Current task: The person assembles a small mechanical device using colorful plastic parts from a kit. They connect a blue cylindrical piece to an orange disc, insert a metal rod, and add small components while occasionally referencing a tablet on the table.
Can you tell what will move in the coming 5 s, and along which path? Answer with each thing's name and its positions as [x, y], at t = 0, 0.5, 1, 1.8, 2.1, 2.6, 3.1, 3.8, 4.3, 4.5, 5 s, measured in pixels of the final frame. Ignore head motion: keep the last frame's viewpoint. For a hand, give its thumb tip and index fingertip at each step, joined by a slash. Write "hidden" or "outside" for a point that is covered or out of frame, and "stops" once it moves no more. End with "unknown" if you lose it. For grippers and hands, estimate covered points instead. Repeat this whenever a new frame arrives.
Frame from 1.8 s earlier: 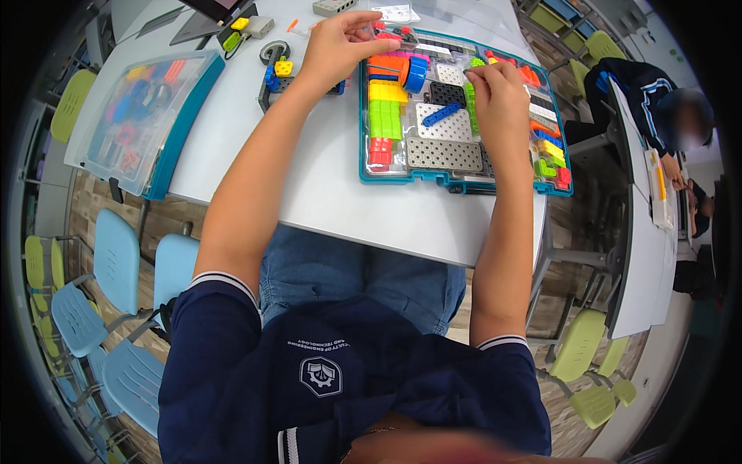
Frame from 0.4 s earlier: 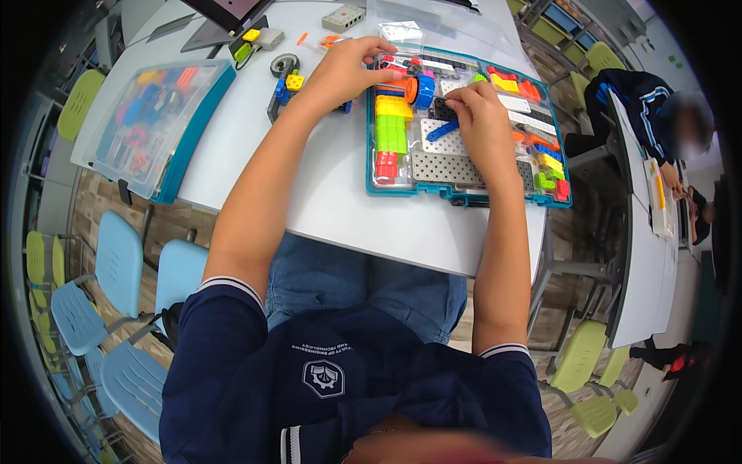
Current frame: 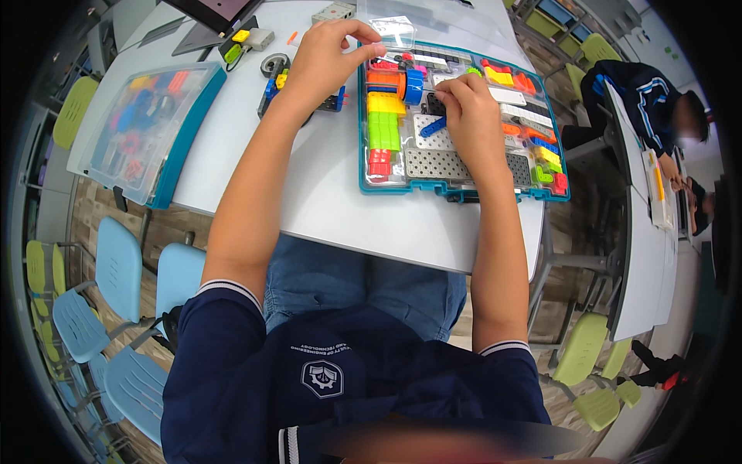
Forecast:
blue cylinder with orange disc on metal rod: [410, 87] [422, 81] [421, 71] stops
small black shaft collar: hidden hidden hidden [477, 76] [470, 76] [468, 74] [465, 74] [458, 77] [458, 77] [455, 76] hidden
left hand: [387, 66]/[375, 38] [428, 111]/[430, 65] [431, 103]/[430, 56] [433, 106]/[432, 57] [434, 105]/[434, 53] [435, 102]/[434, 51] [435, 104]/[434, 53] stops
right hand: [443, 92]/[440, 88] [454, 87]/[455, 82] [461, 84]/[459, 73] [476, 79]/[477, 65] [473, 77]/[468, 64] [473, 75]/[469, 68] [463, 80]/[463, 66] [457, 84]/[458, 68] [461, 80]/[459, 67] [460, 82]/[458, 67] [457, 79]/[455, 76]

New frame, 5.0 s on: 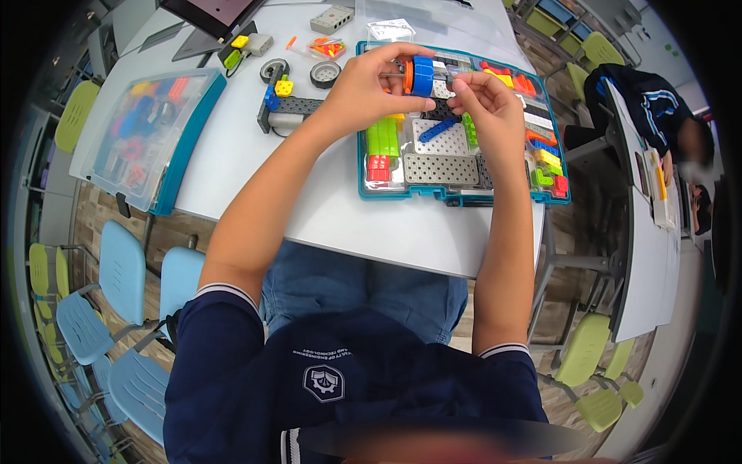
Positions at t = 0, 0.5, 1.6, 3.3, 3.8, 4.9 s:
blue cylinder with orange disc on metal rod: [420, 75] [483, 64] [479, 62] [485, 67] [484, 66] hidden
small black shaft collar: hidden hidden [433, 48] [457, 55] [454, 53] hidden
left hand: [431, 111]/[430, 61] [435, 75]/[435, 50] [422, 49]/[416, 31] [221, 21]/[230, 16] [208, 33]/[221, 23] [210, 32]/[223, 21]
right hand: [456, 83]/[454, 79] [510, 75]/[503, 77] unknown

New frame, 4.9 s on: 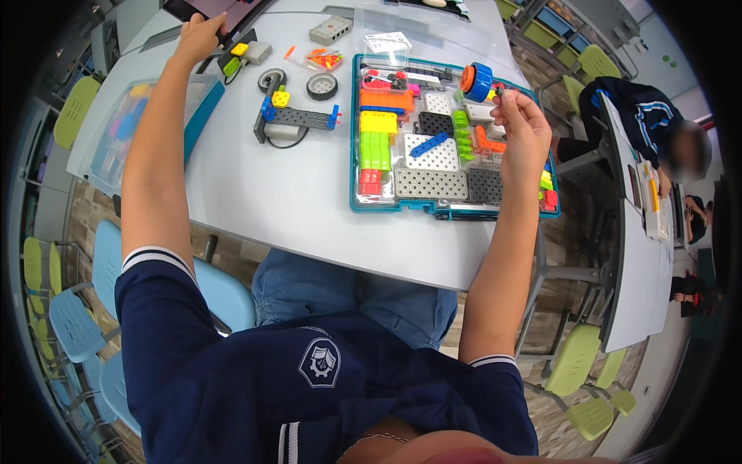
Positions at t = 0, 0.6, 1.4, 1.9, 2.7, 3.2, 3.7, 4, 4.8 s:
blue cylinder with orange disc on metal rod: hidden [475, 81] [484, 79] [484, 80] [476, 86] [454, 93] [458, 91] [455, 91] [436, 87]
left hand: [211, 37]/[224, 26] [210, 29]/[222, 18] [381, 30]/[379, 17] [322, 70]/[325, 66] [379, 82]/[372, 75] [433, 104]/[428, 86] [402, 69]/[403, 71] [417, 76]/[416, 80] [439, 112]/[417, 81]

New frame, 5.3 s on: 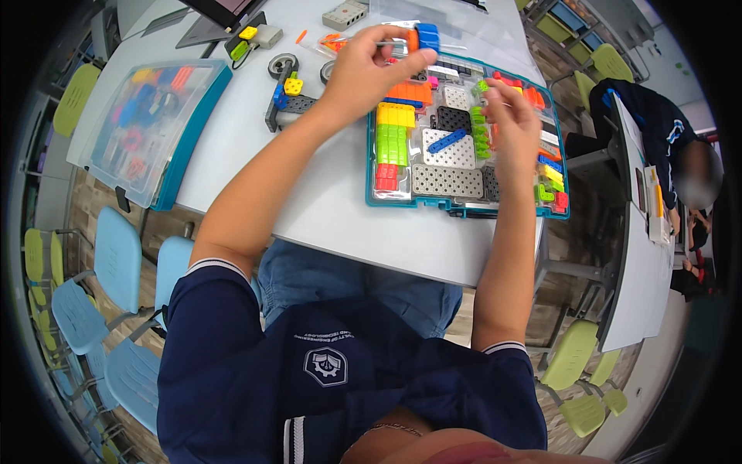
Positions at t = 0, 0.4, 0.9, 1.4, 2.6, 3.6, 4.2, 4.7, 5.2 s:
blue cylinder with orange disc on metal rod: [424, 39] [406, 33] [453, 70] [474, 78] [500, 74] [507, 91] [512, 91] [530, 93] [527, 93]
gray wheel with black tire: [283, 66] [283, 66] [283, 66] hidden [432, 78] [373, 14] [266, 68] stops
left hand: [433, 62]/[410, 47] [416, 47]/[394, 39] [436, 96]/[416, 44] [341, 22]/[345, 7] [432, 98]/[447, 51] [364, 31]/outside [268, 77]/[255, 48] [483, 84]/[482, 75] [491, 78]/[491, 72]
right hand: [484, 89]/[480, 81] [425, 51]/[426, 45] [478, 74]/[475, 75] [497, 86]/[493, 88] [519, 88]/[514, 87] [528, 103]/[525, 105] [533, 102]/[528, 104] [546, 110]/[542, 109] [545, 109]/[541, 109]

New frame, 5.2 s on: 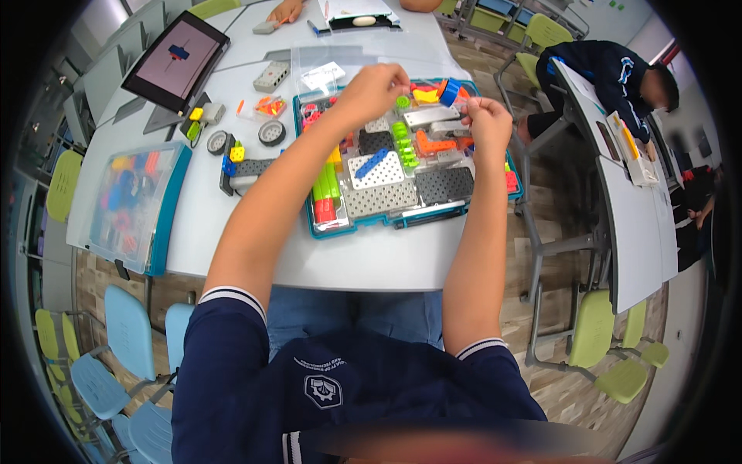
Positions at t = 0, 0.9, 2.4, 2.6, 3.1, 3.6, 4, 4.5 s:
blue cylinder with orange disc on metal rod: [449, 92] [401, 86] [386, 103] [384, 104] [390, 95] [381, 97] stops
small black shaft collar: hidden [347, 91] [347, 109] [346, 108] [350, 88] [342, 91] [344, 93] [351, 99]
left hand: [407, 91]/[406, 86] [342, 89]/[354, 81] [344, 111]/[349, 104] [344, 110]/[349, 102] [348, 100]/[345, 88] [344, 98]/[341, 88] [346, 103]/[342, 92] [349, 109]/[346, 96]
right hand: [470, 99]/[466, 102] [430, 84]/[426, 86] [411, 97]/[410, 98] [410, 99]/[409, 100] [412, 96]/[409, 98] [403, 98]/[401, 101] stops

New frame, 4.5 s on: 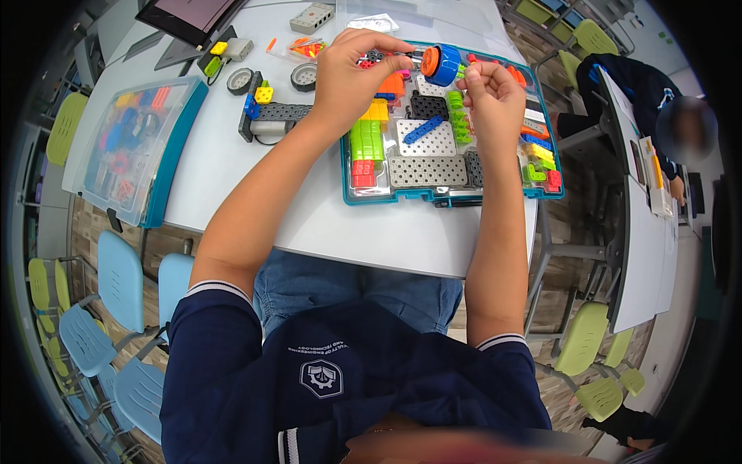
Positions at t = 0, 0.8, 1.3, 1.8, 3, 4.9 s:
blue cylinder with orange disc on metal rod: [439, 64] [436, 67] [447, 65] [443, 64] [434, 69] [444, 78]
small black shaft collar: [410, 55] [414, 62] [421, 60] [419, 56] [416, 64] [427, 75]
left hand: [407, 64]/[405, 50] [412, 73]/[411, 59] [418, 73]/[410, 57] [414, 67]/[407, 55] [409, 68]/[405, 63] [407, 86]/[417, 71]

